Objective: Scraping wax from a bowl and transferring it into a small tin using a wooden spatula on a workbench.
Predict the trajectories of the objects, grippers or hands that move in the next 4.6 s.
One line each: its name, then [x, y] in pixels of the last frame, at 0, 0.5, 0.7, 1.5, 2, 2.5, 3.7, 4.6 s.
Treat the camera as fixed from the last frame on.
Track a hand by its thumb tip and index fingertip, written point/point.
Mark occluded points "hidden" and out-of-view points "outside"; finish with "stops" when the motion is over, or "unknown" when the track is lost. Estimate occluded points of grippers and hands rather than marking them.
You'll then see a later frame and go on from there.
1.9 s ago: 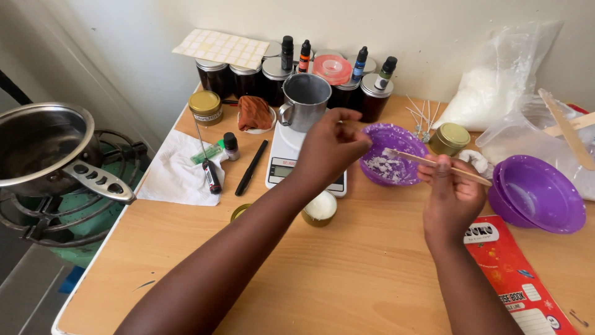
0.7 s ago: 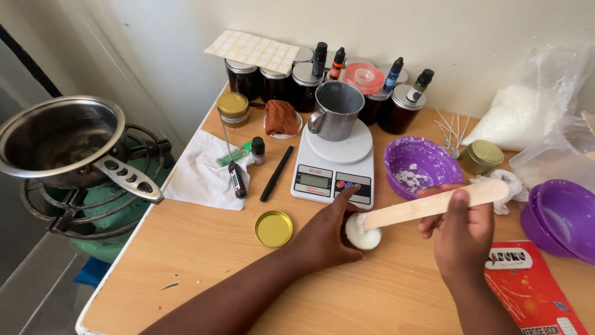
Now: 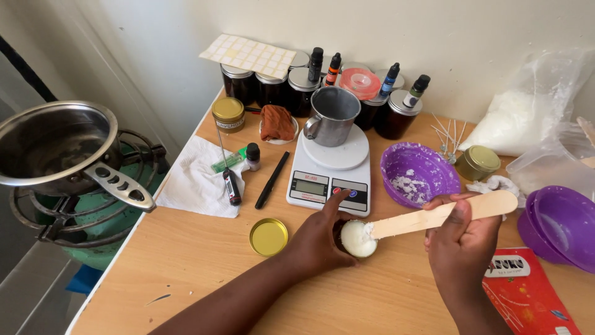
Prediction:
wooden spatula: [442, 215] [421, 217] [415, 220] [432, 217] [418, 220] [447, 226] [418, 223] [438, 220]
left hand: [356, 268]/[351, 192] [353, 268]/[348, 191] [352, 269]/[346, 191] [354, 260]/[346, 193] [354, 262]/[347, 193] [348, 263]/[351, 199] [359, 272]/[349, 198] [362, 265]/[351, 206]
right hand: [459, 203]/[459, 203] [441, 204]/[436, 205] [436, 206]/[428, 206] [446, 208]/[451, 202] [441, 208]/[435, 206] [465, 216]/[464, 212] [441, 210]/[437, 208] [452, 206]/[453, 198]

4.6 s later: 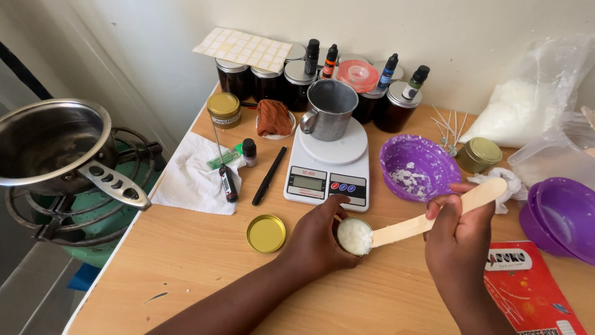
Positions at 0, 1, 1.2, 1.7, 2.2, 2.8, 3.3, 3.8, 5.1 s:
wooden spatula: [438, 215] [445, 214] [452, 221] [443, 217] [426, 215] [450, 226] [441, 215] [424, 214] [424, 210]
left hand: [360, 261]/[350, 202] [356, 266]/[359, 205] [361, 280]/[360, 207] [364, 262]/[361, 207] [360, 269]/[360, 206] [361, 266]/[362, 205] [363, 268]/[363, 207] [359, 277]/[361, 203] [358, 270]/[363, 210]
right hand: [452, 200]/[453, 192] [462, 200]/[466, 184] [463, 209]/[472, 185] [456, 204]/[458, 194] [440, 200]/[443, 194] [455, 214]/[463, 202] [453, 201]/[456, 197] [440, 195]/[435, 191] [437, 193]/[434, 192]

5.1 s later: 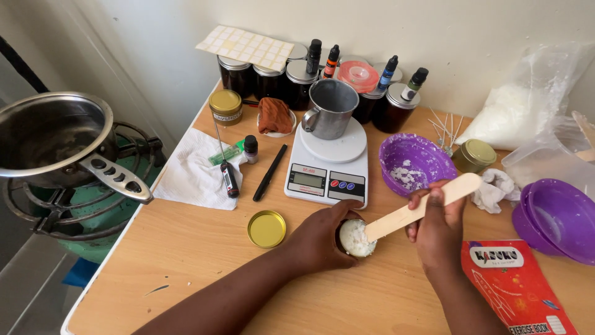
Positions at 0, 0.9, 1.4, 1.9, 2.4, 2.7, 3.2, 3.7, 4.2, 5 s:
wooden spatula: [422, 207] [433, 228] [436, 209] [441, 208] [470, 205] [475, 213] [438, 232] [446, 221] [434, 211] [430, 210]
right hand: [435, 191]/[432, 190] [439, 231]/[433, 216] [457, 193]/[450, 190] [463, 189]/[455, 187] [499, 187]/[493, 185] [499, 197]/[493, 194] [442, 230]/[441, 217] [455, 211]/[456, 204] [449, 196]/[445, 194] [451, 192]/[443, 192]

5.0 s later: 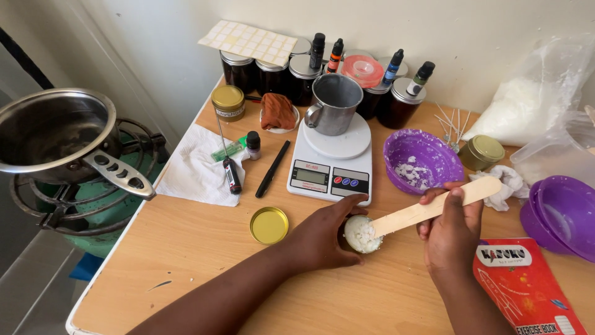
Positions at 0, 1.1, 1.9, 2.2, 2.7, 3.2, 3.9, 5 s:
wooden spatula: [435, 207] [449, 210] [446, 207] [463, 214] [445, 209] [431, 208] [449, 210] [451, 204]
right hand: [457, 190]/[448, 189] [457, 198]/[460, 194] [463, 191]/[460, 187] [469, 202]/[474, 197] [455, 197]/[456, 193] [454, 192]/[452, 189] [455, 199]/[458, 196] [469, 189]/[462, 184]

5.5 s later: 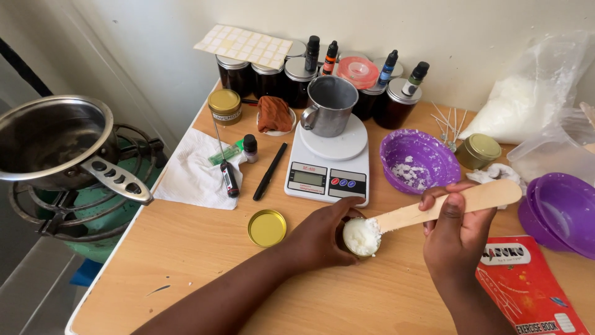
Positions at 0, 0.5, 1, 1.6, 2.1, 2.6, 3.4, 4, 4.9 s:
wooden spatula: [446, 207] [421, 202] [469, 192] [518, 178] [492, 186] [475, 187] [470, 187] [473, 187] [484, 182]
small open gold tin of white wax: [360, 237] [360, 236] [372, 212] [433, 144] [416, 149] [422, 144] [428, 149] [432, 153] [399, 136]
left hand: [361, 264]/[364, 203] [354, 265]/[364, 202] [371, 239]/[371, 181] [422, 161]/[449, 110] [397, 145]/[450, 119] [399, 147]/[449, 111] [406, 137]/[465, 124] [408, 144]/[461, 137] [402, 155]/[390, 102]
right hand: [454, 196]/[454, 193] [436, 188]/[433, 183] [489, 184]/[482, 173] [562, 188]/[520, 174] [495, 193]/[499, 188] [479, 196]/[482, 190] [465, 191]/[470, 187] [462, 186]/[470, 183] [491, 178]/[495, 177]

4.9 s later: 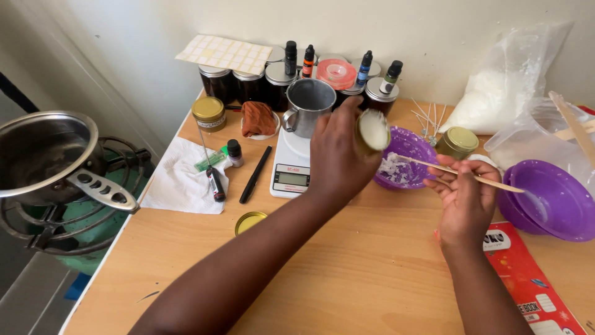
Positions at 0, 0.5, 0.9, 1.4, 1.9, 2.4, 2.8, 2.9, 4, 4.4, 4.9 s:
wooden spatula: [457, 172] [440, 177] [446, 173] [449, 168] [444, 173] [436, 186] [398, 199] [400, 196] [406, 196] [408, 196] [433, 188]
small open gold tin of white wax: [373, 132] [335, 228] stops
left hand: [377, 151]/[361, 101] [339, 252]/[331, 192] [330, 256]/[336, 195] [352, 261]/[338, 192] [338, 265]/[337, 194] [335, 256]/[331, 191] [336, 252]/[331, 204] [338, 264]/[336, 200] [339, 249]/[336, 210] [337, 247]/[336, 213] [337, 250]/[336, 206]
right hand: [463, 168]/[467, 167] [440, 170]/[459, 163] [456, 169]/[457, 167] [475, 162]/[454, 160] [460, 166]/[449, 161] [469, 173]/[463, 171] [419, 186]/[408, 186] [424, 184]/[409, 189] [422, 175]/[416, 178] [424, 176]/[418, 178] [459, 167]/[449, 167]

